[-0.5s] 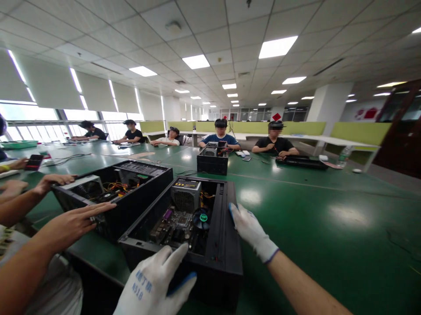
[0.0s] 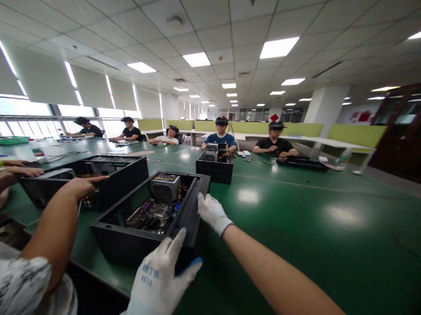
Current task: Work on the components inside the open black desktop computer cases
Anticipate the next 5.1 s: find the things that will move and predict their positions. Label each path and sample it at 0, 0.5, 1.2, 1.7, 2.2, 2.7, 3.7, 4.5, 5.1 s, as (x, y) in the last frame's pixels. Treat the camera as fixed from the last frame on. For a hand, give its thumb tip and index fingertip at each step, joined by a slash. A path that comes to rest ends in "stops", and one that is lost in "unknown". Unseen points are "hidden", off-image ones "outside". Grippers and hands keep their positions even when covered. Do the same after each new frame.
black computer case with dark motherboard: (157, 213) (135, 202) (126, 199) stops
black computer case with red expansion card: (215, 167) (215, 167) (215, 167) (212, 172) (216, 177) (242, 204) (279, 226) (294, 249) (294, 249)
bunch of black cable ties: (211, 218) (211, 218) (211, 218) (211, 218) (211, 218) (211, 218) (196, 250) (202, 227) (205, 213)
left hand: (194, 256)/(184, 228) (160, 219)/(152, 208) (178, 216)/(169, 207) (147, 197)/(154, 190) (161, 207)/(166, 203) (203, 241)/(198, 229) (218, 255)/(213, 242) unknown
right hand: (198, 207)/(198, 194) (180, 205)/(185, 198) (222, 185)/(229, 176) (216, 174)/(221, 166) (219, 178)/(226, 174) (252, 211)/(261, 206) (292, 230)/(305, 227) (337, 299)/(343, 285) (331, 312)/(340, 296)

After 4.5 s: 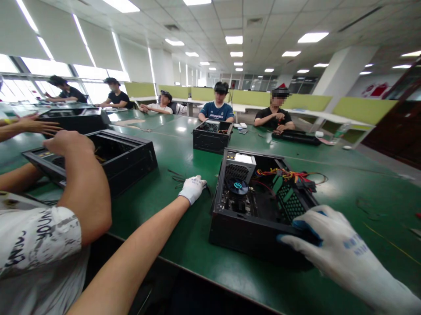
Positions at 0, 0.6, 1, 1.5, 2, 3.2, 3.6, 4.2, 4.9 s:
black computer case with red expansion card: (260, 203) (260, 203) (259, 208) (262, 211) (266, 218) (260, 219) stops
dark blue CPU cooler fan: (237, 187) (237, 187) (237, 187) (237, 187) (237, 187) (237, 187) (237, 187) (242, 200) (271, 202)
bunch of black cable ties: (184, 187) (188, 176) (186, 181) stops
right hand: (284, 237)/(294, 229) (277, 246)/(289, 236) (279, 256)/(286, 247) (286, 265)/(290, 256) (308, 205)/(318, 182) (267, 214)/(265, 211) unknown

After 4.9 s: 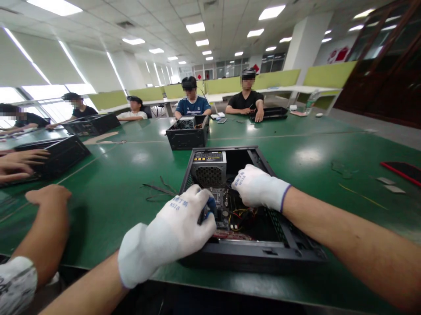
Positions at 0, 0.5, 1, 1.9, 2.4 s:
dark blue CPU cooler fan: (236, 194) (248, 187) stops
left hand: (209, 213)/(210, 209) (211, 206)/(215, 198) (213, 204)/(213, 194) (218, 200)/(216, 194) (217, 199)/(215, 193)

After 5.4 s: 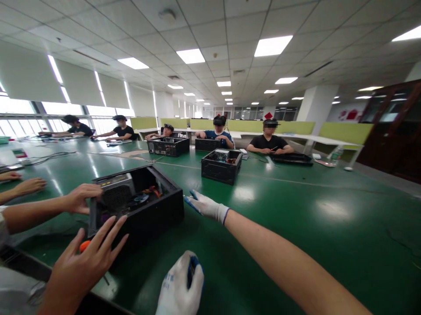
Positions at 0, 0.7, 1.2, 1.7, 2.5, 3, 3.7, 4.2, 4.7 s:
black computer case with red expansion card: (137, 208) (118, 197) stops
black computer case with green motherboard: (222, 166) (220, 166) (221, 169) (229, 187) (272, 251) (286, 283) (293, 287) (302, 293) (300, 291)
turquoise CPU cooler fan: hidden hidden (278, 254) (278, 254) (278, 254) (278, 254) (278, 254) (264, 250) (297, 244)
left hand: (108, 247)/(135, 234) (108, 250)/(121, 229) unknown
right hand: (185, 200)/(187, 194) (226, 171)/(230, 162) (225, 171)/(229, 166) (235, 192)/(242, 191) outside outside outside (282, 266)/(283, 270) (308, 266)/(308, 262)

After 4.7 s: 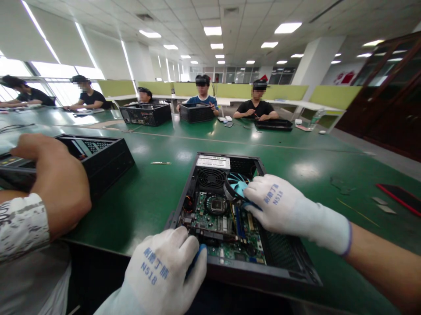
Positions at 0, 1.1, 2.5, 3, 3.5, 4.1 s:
turquoise CPU cooler fan: (239, 188) (245, 174) (246, 174) stops
left hand: (200, 246)/(193, 260) (200, 247)/(192, 260) (221, 210)/(220, 201) stops
right hand: (247, 204)/(250, 201) (252, 172)/(255, 172) (243, 177)/(252, 172) stops

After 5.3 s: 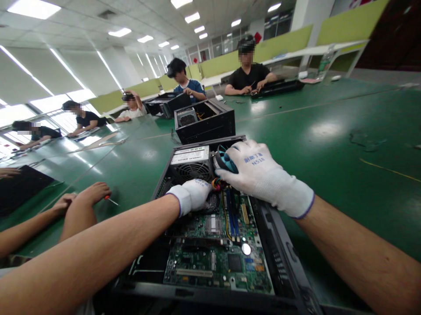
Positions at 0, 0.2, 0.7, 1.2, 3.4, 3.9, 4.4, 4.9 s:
black computer case with green motherboard: (216, 229) (216, 229) (216, 229) (216, 229) (60, 238) (38, 207) outside outside
black computer case with grey power supply: (204, 122) (204, 122) (204, 122) (204, 122) (204, 122) (204, 122) (203, 125) (209, 133)
turquoise CPU cooler fan: (226, 162) (226, 161) (226, 161) (227, 162) (145, 168) stops
left hand: (210, 207)/(214, 193) (208, 209)/(214, 193) (207, 208)/(212, 191) (208, 208)/(213, 192) (131, 266)/(144, 256) unknown

